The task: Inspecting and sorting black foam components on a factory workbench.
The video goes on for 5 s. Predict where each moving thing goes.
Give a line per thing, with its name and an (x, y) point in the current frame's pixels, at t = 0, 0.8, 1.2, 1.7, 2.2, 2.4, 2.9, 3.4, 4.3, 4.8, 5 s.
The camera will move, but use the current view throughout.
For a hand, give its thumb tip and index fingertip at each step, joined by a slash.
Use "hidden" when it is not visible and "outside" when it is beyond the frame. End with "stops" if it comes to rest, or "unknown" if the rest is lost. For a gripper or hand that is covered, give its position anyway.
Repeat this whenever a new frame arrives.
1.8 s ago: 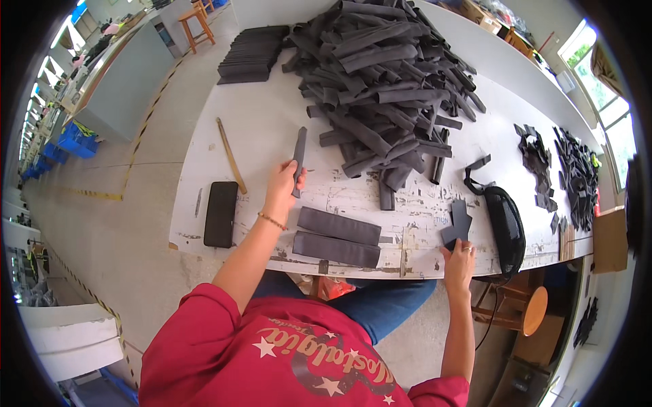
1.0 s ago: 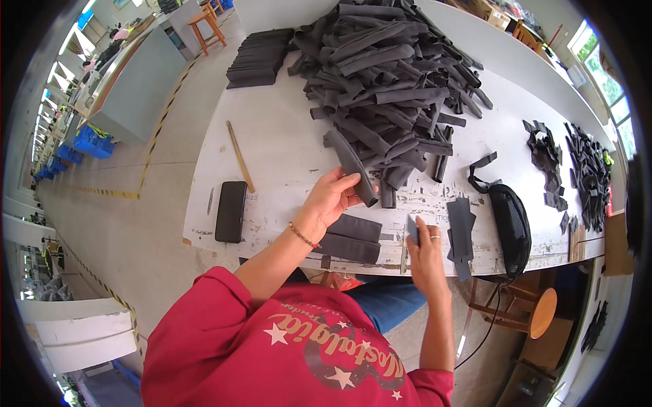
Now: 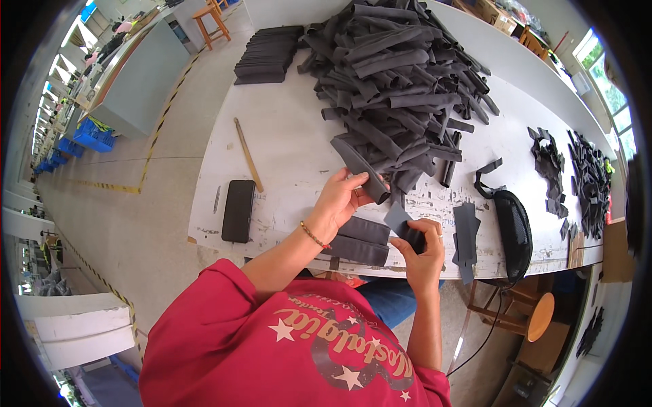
dark gray fabric sleeve: (361, 170) (366, 175) (356, 154) (346, 166) (342, 177) (346, 182) (347, 187) (343, 181) (354, 210) (353, 227) (353, 227)
flat black insert strip: (406, 230) (417, 225) (387, 223) (387, 221) (389, 226) hidden hidden hidden hidden hidden hidden
left hand: (365, 172)/(370, 169) (376, 183)/(375, 177) (391, 191)/(398, 190) (382, 189)/(396, 196) (368, 173)/(382, 173) (370, 182)/(385, 185) (375, 198)/(390, 201) (368, 183)/(391, 186) (328, 188)/(331, 189) (349, 181)/(346, 178) (372, 156)/(372, 151)
right hand: (394, 239)/(413, 219) (404, 226)/(409, 212) (379, 228)/(397, 210) (382, 235)/(388, 227) (383, 238)/(391, 234) (381, 236)/(388, 236) (378, 236)/(384, 234) (371, 225)/(380, 219) (393, 219)/(393, 222) (427, 233)/(432, 233) (459, 236)/(470, 232)

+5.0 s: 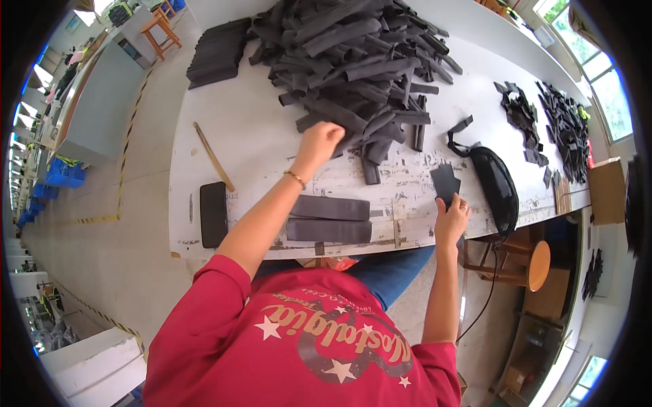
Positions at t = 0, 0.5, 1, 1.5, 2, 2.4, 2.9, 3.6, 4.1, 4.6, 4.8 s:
dark gray fabric sleeve: (339, 115) (363, 146) (337, 130) (320, 142) (327, 151) (306, 143) (287, 146) (299, 155) (300, 158) (301, 158) (313, 174)
flat black insert strip: (446, 191) (437, 189) (422, 184) (386, 201) (390, 200) (368, 193) (354, 192) hidden hidden hidden hidden
left hand: (342, 136)/(341, 131) (361, 158)/(355, 156) (353, 146)/(353, 132) (335, 143)/(336, 143) (344, 153)/(343, 152) (355, 160)/(356, 153) (346, 160)/(360, 164) (333, 153)/(351, 151) (334, 163)/(354, 162) (320, 154)/(343, 145) (293, 156)/(305, 151)
right hand: (444, 202)/(454, 197) (443, 207)/(444, 203) (422, 195)/(430, 195) (369, 213)/(387, 195) (372, 198)/(378, 183) (357, 195)/(373, 169) (355, 208)/(363, 195) (362, 202)/(366, 198) (354, 201)/(359, 196) (366, 188)/(370, 190) (368, 195)/(375, 193)

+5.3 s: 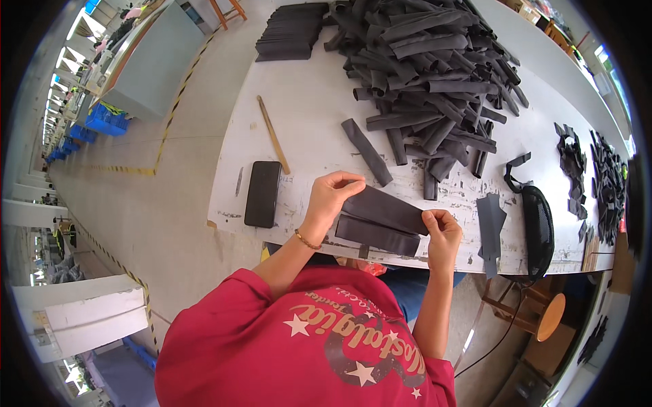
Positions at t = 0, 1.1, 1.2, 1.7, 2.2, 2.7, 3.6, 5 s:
dark gray fabric sleeve: (367, 152) (361, 153) (361, 152) (384, 165) (385, 162) (389, 165) (371, 155) (363, 165)
flat black insert strip: hidden (481, 215) (481, 216) (439, 218) (428, 214) (428, 214) (407, 213) hidden
left hand: (360, 181)/(363, 181) (353, 139)/(363, 149) (353, 139)/(364, 148) (381, 163)/(387, 158) (386, 163)/(389, 162) (389, 167)/(394, 163) (409, 177)/(420, 181) (394, 177)/(412, 181)
right hand: (425, 213)/(424, 216) (482, 230)/(483, 225) (483, 230)/(484, 225) (444, 223)/(452, 225) (419, 224)/(433, 214) (420, 219)/(425, 202) (401, 216)/(412, 204) (405, 219)/(412, 219)

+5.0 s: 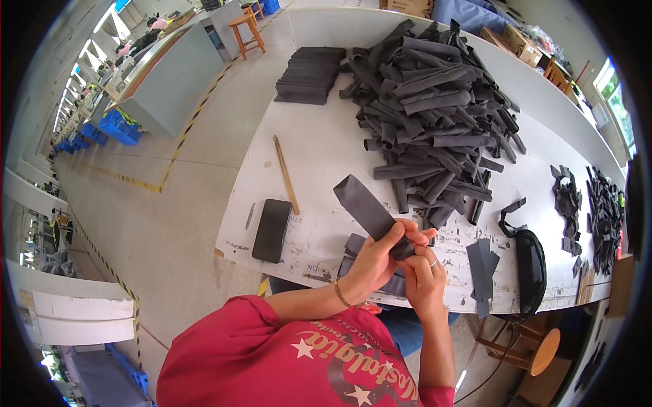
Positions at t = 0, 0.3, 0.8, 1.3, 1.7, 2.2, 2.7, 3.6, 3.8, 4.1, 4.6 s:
dark gray fabric sleeve: (374, 216) (373, 213) (389, 231) (391, 238) (396, 232) (434, 231) (452, 237) (392, 266) (375, 280) stops
left hand: (396, 223)/(411, 227) (393, 214)/(414, 215) (365, 207)/(377, 202) (366, 209)/(375, 208) (384, 209)/(397, 203) (425, 194)/(434, 189) (445, 196)/(455, 191) (363, 247)/(363, 240) (354, 267)/(352, 262) (354, 271)/(352, 264) (370, 261)/(380, 248)
right hand: (403, 261)/(409, 261) (403, 251)/(412, 256) (415, 261)/(425, 259) (423, 260)/(428, 263) (424, 254)/(424, 250) (442, 242)/(444, 243) (460, 253)/(463, 256) (424, 278)/(425, 277) (410, 289)/(417, 286) (409, 288)/(416, 285) (419, 275)/(422, 278)

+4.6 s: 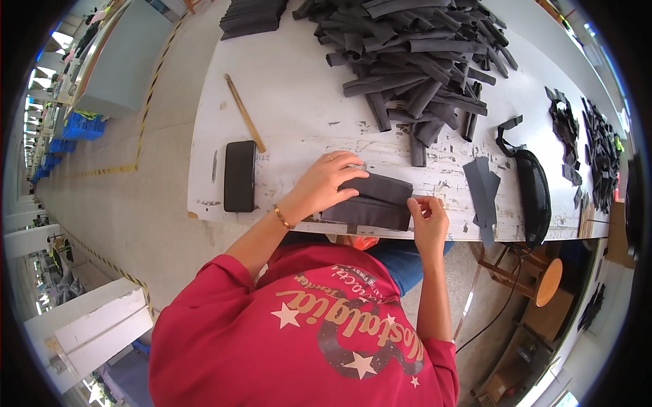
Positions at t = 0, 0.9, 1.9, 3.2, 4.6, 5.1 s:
dark gray fabric sleeve: (379, 112) (379, 110) (376, 132) (370, 121) (361, 139) (350, 122)
flat black insert strip: hidden (468, 177) (436, 185) (418, 191) (405, 187) (406, 187)
left hand: (355, 191)/(364, 176) (379, 109)/(376, 114) (377, 135)/(385, 134) (389, 136)/(389, 123) (404, 147)/(412, 152) (401, 141)/(421, 151)
right hand: (413, 201)/(418, 204) (468, 195)/(471, 191) (424, 200)/(442, 176) (416, 209)/(426, 197) (395, 187)/(412, 170) (403, 200)/(415, 187)

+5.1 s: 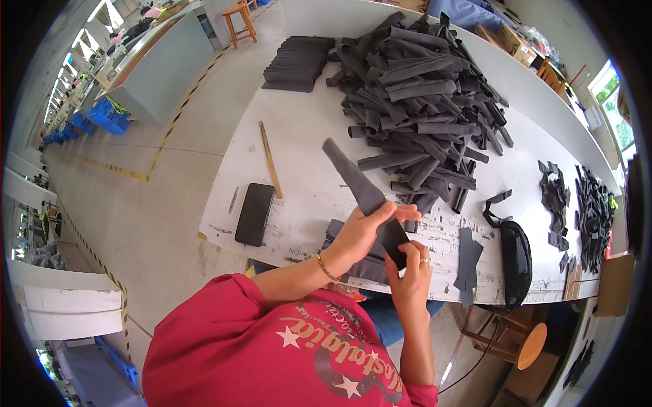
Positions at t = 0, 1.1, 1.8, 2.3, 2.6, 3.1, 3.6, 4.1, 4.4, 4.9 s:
dark gray fabric sleeve: (358, 183) (363, 194) (373, 202) (373, 203) (370, 199) (382, 210) (381, 211) (368, 239) (366, 241) (371, 246)
left hand: (395, 203)/(411, 213) (381, 187)/(398, 194) (393, 205)/(410, 212) (394, 208)/(410, 218) (390, 199)/(408, 206) (370, 189)/(388, 188) (355, 186)/(359, 187) (342, 223)/(337, 218) (341, 226)/(338, 216) (407, 202)/(400, 199)
right hand: (391, 254)/(402, 243) (397, 253)/(406, 243) (406, 251)/(410, 251) (402, 248)/(407, 249) (401, 239)/(407, 241) (417, 238)/(419, 242) (408, 240)/(412, 241) (397, 254)/(408, 242) (395, 258)/(409, 246) (460, 259)/(471, 252)

